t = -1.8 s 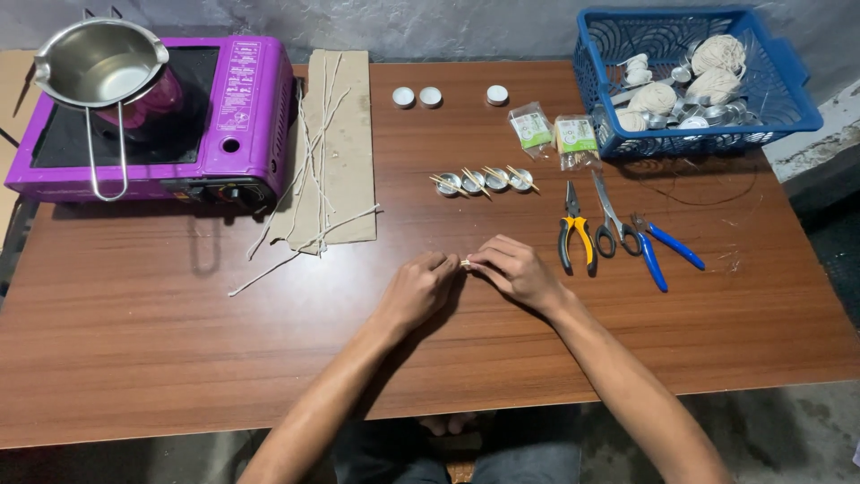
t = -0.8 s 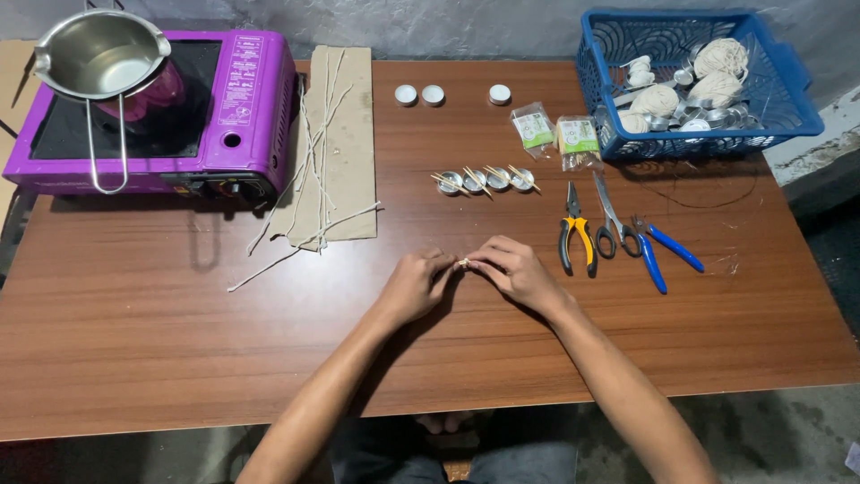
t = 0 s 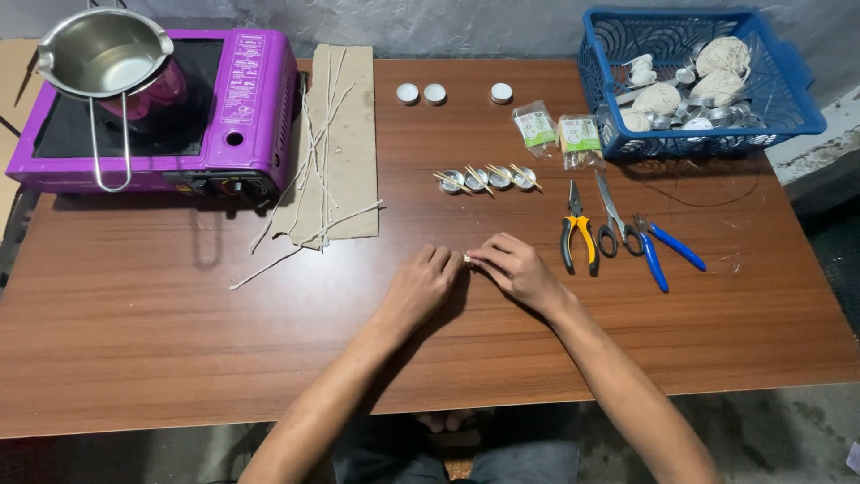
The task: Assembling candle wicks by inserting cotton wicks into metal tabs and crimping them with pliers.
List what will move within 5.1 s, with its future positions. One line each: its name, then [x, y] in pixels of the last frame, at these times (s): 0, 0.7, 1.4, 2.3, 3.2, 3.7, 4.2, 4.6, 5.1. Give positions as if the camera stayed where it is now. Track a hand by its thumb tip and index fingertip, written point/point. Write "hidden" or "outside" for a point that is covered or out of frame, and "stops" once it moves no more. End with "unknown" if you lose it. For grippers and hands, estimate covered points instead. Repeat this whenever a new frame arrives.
left hand: [450, 266]/[454, 261] [453, 270]/[452, 272] stops

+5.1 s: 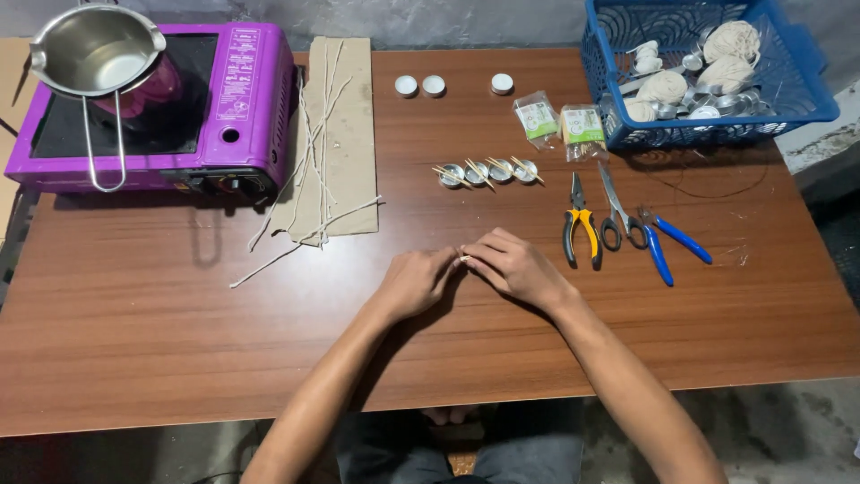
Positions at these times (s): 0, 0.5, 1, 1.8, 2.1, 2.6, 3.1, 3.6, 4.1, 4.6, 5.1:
left hand: [455, 263]/[451, 267] [449, 267]/[448, 264] [451, 264]/[452, 257] [458, 268]/[458, 276] [457, 266]/[462, 267] [458, 265]/[463, 268] [460, 267]/[469, 255] [461, 265]/[469, 253] [462, 264]/[466, 261] [462, 266]/[469, 260] [458, 266]/[464, 266]
right hand: [468, 260]/[463, 256] [472, 263]/[467, 259] [475, 259]/[470, 255] [474, 262]/[468, 256] [586, 178]/[582, 170] [644, 197]/[655, 188] [709, 185]/[708, 178] outside [709, 209]/[708, 196] [736, 189]/[729, 180] [645, 167]/[642, 161]

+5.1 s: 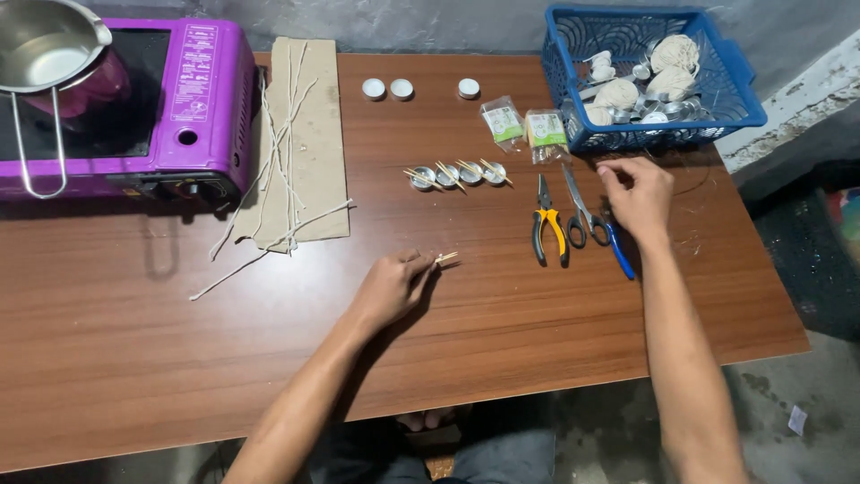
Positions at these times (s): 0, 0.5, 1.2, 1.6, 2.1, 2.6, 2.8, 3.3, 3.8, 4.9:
right hand: [604, 170]/[601, 165] [790, 128]/[786, 132] [760, 162]/[754, 164] [695, 183]/[703, 148] [771, 213]/[768, 208] [717, 213]/[735, 207] [672, 241]/[701, 223] [717, 223]/[731, 203] [690, 241]/[695, 206] [769, 145]/[762, 137]

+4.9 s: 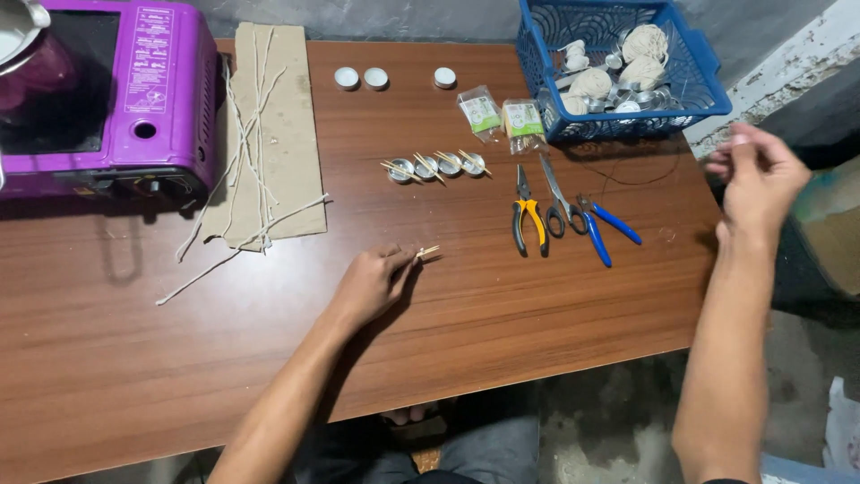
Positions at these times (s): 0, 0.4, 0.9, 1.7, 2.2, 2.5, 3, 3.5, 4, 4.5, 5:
thin copper wire strand: hidden hidden hidden hidden hidden [422, 308] [422, 321] [426, 321] [420, 337] [455, 335] [454, 337]
left hand: [416, 263]/[425, 251] [416, 262]/[431, 245] [415, 262]/[421, 257] [405, 256]/[406, 260] [407, 260]/[410, 258] [407, 263]/[412, 262] [408, 265]/[412, 266] [409, 265]/[411, 268] [411, 267]/[415, 268] stops
right hand: [737, 132]/[731, 124] [814, 88]/[810, 76] [739, 124]/[737, 101] [450, 238]/[441, 231] [435, 257]/[435, 243] [434, 256]/[425, 245] [435, 260]/[424, 243] [429, 255]/[421, 243] [428, 264]/[424, 247] [431, 260]/[428, 248] [431, 264]/[429, 252]

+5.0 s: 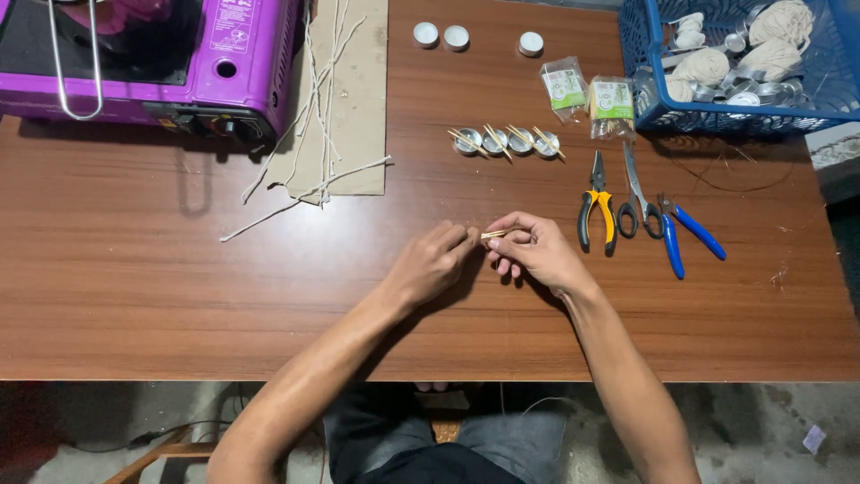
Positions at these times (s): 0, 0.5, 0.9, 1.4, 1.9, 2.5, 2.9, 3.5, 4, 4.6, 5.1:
toothpick pair with short cotton wick: [486, 235] [486, 235] [489, 235] [486, 236] [485, 240] [487, 244] [488, 242] [489, 265] [483, 235] [488, 235] [485, 255]
thin copper wire strand: [500, 323] [482, 322] [496, 321] [486, 322] [485, 317] [488, 319] [488, 317] hidden hidden hidden hidden
left hand: [466, 246]/[473, 240] [468, 247]/[475, 244] [473, 247]/[478, 245] [479, 245]/[487, 247] [478, 243]/[487, 241] [477, 248]/[490, 242] [477, 249]/[485, 250] [479, 267]/[493, 268] [462, 254]/[471, 243] [472, 242]/[484, 245] [468, 262]/[486, 261]
right hand: [488, 244]/[488, 231] [487, 245]/[487, 230] [488, 245]/[489, 235] [490, 245]/[487, 231] [494, 242]/[486, 236] [492, 247]/[481, 243] [493, 246]/[484, 240] [499, 255]/[499, 255] [491, 252]/[487, 249] [497, 244]/[495, 242] [497, 246]/[493, 249]

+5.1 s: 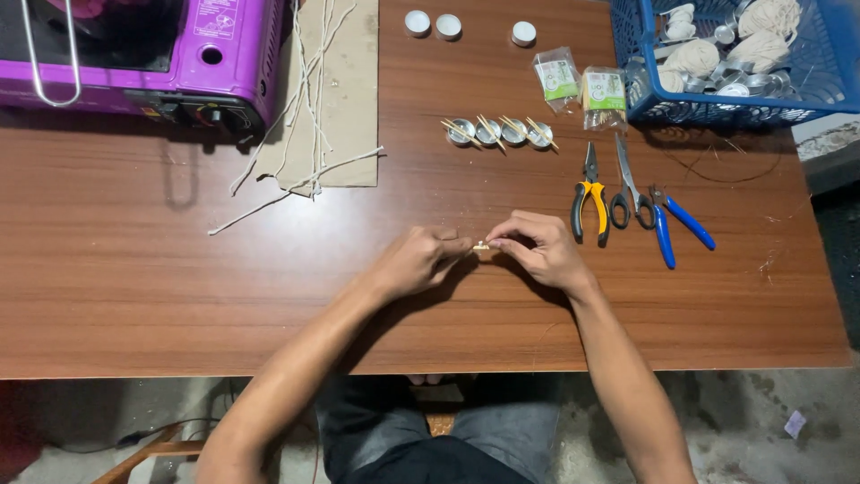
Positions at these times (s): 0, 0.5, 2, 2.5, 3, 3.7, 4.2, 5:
toothpick pair with short cotton wick: [480, 246] [475, 223] [458, 199] [462, 201] [463, 202] [455, 199] [449, 197] [435, 191]
blue-handled wire cutters: [669, 219] [669, 219] [503, 265] [489, 250] [487, 250] [481, 241] [483, 234] [554, 207]
left hand: [462, 253]/[480, 252] [453, 235]/[461, 230] [438, 218]/[444, 206] [445, 220]/[449, 208] [445, 221]/[449, 210] [440, 219]/[443, 203] [439, 219]/[438, 201] [417, 214]/[420, 198]
right hand: [491, 237]/[487, 240] [486, 242]/[483, 237] [511, 244]/[503, 262] [492, 230]/[486, 246] [490, 231]/[483, 248] [479, 215]/[480, 237] [475, 209]/[480, 231] [561, 184]/[553, 209]

